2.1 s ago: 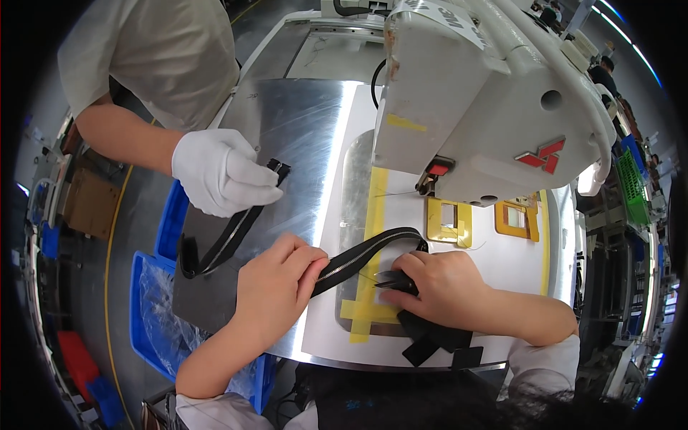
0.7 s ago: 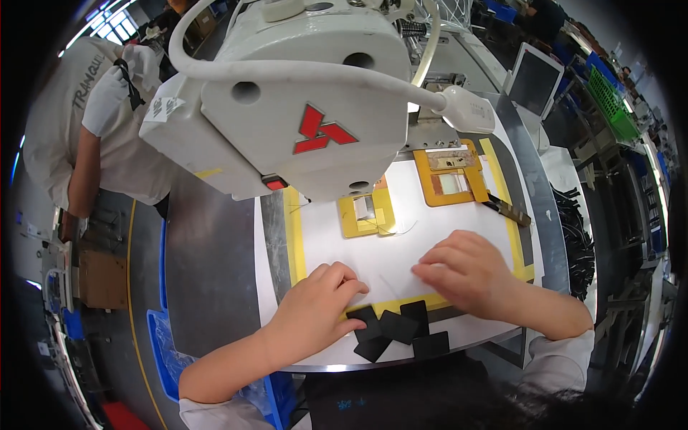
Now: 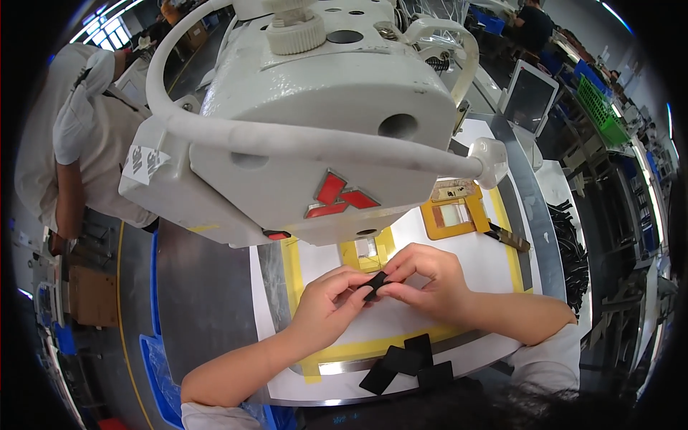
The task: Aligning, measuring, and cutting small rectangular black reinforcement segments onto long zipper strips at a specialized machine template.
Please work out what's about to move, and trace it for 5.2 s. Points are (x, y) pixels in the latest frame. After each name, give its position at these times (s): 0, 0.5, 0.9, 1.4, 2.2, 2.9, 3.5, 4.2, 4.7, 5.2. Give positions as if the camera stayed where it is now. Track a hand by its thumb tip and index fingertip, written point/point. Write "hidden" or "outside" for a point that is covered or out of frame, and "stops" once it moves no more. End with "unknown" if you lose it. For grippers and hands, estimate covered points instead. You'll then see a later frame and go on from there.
small black rectangular reinforcement piece: (374, 285) (374, 286) (373, 286) (373, 288) (374, 286) (375, 293) (374, 315) (351, 257) (370, 248) (368, 248)
left hand: (373, 295)/(375, 280) (369, 294)/(370, 275) (368, 295)/(367, 287) (365, 294)/(362, 286) (368, 291)/(359, 289) (368, 296)/(368, 283) (364, 310)/(370, 298) (346, 277)/(347, 266) (358, 261)/(363, 249) (357, 261)/(360, 249)
right hand: (383, 295)/(392, 283) (386, 293)/(390, 280) (382, 290)/(382, 281) (380, 293)/(380, 282) (377, 294)/(392, 290) (382, 299)/(389, 294) (390, 319)/(389, 331) (395, 268)/(410, 265) (400, 261)/(394, 248) (396, 266)/(387, 252)

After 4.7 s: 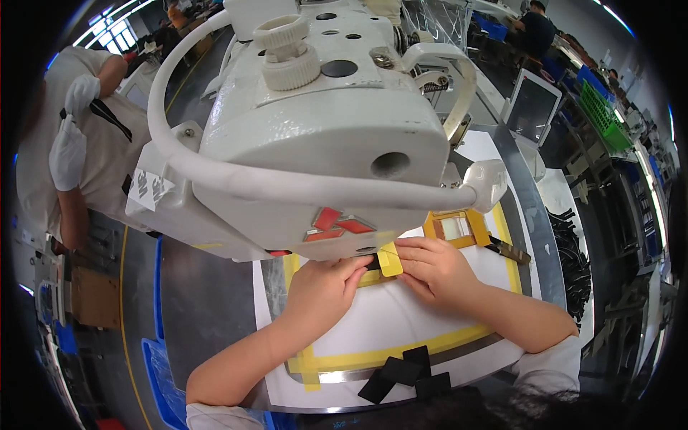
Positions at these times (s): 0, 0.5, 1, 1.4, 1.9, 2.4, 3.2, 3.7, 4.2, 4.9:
left hand: (360, 274)/(366, 262) (359, 274)/(362, 262) (354, 280)/(362, 265) (353, 283)/(364, 264) (350, 281)/(359, 270) (339, 279)/(348, 276) (330, 275)/(342, 268) (336, 274)/(347, 267) (332, 275)/(345, 268) (385, 368)/(392, 350)
right hand: (402, 274)/(396, 262) (397, 280)/(389, 265) (388, 274)/(387, 269) (388, 246)/(387, 245) (371, 240)/(391, 253) (363, 257)/(380, 257) (368, 258)/(388, 261) (370, 246)/(390, 253) (366, 261)/(389, 268) (575, 282)/(571, 282)

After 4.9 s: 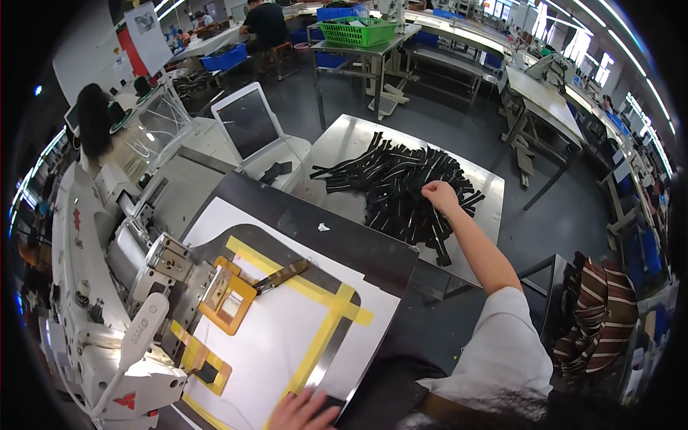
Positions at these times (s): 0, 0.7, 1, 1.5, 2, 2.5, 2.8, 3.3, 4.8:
dark metal thread snips: (283, 275) (283, 275) (283, 275) (283, 275) (272, 278) (250, 197) (250, 188) (276, 172) hidden
long black zipper strip: hidden (444, 188) (438, 174) (311, 273) (293, 360) (298, 351) (292, 347) (297, 348) (266, 291)
left hand: (315, 412)/(311, 395) (301, 416)/(295, 398) outside/(278, 416) (290, 369)/(251, 334) (273, 399)/(273, 393) (282, 407)/(281, 402) (271, 407)/(269, 403) (259, 408)/(259, 407) (255, 386)/(224, 370)
right hand: (418, 185)/(416, 188) (436, 180)/(439, 185) (439, 155)/(440, 158) (334, 253)/(333, 244) (275, 282)/(275, 275) (251, 195)/(251, 190) (253, 192)/(250, 184) (279, 167)/(278, 166) (224, 342)/(218, 333)

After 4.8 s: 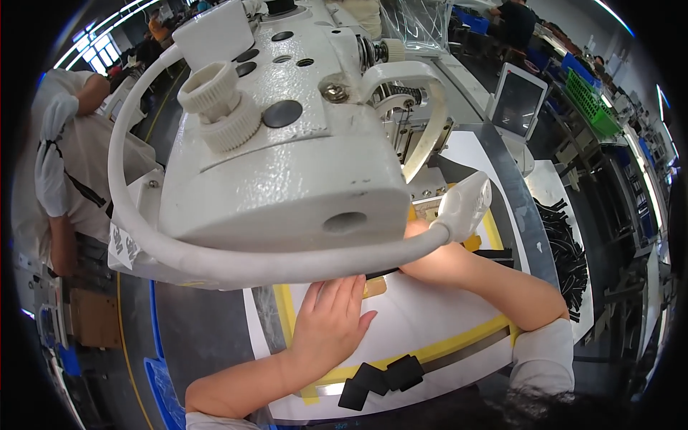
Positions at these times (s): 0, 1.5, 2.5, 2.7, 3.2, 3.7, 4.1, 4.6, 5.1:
long black zipper strip: (484, 255) (468, 264) (457, 262) stops
left hand: (366, 315)/(360, 279) (368, 316)/(360, 279) (343, 318)/(346, 283) (348, 320)/(353, 283) (352, 318)/(354, 281) (354, 314)/(356, 277) (353, 315)/(352, 282) (314, 277)/(312, 268) (333, 263)/(330, 257)
right hand: (385, 253)/(382, 239) (395, 273)/(375, 261) (374, 300)/(364, 272) (376, 299)/(366, 274) (382, 300)/(373, 272) (381, 299)/(370, 270) (376, 301)/(365, 270) stops

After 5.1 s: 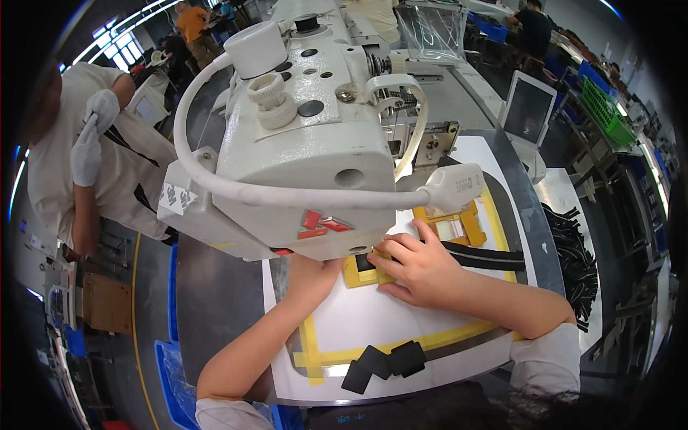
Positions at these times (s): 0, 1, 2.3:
left hand: (349, 252)/(346, 248) (362, 291)/(369, 265) (346, 295)/(353, 267)

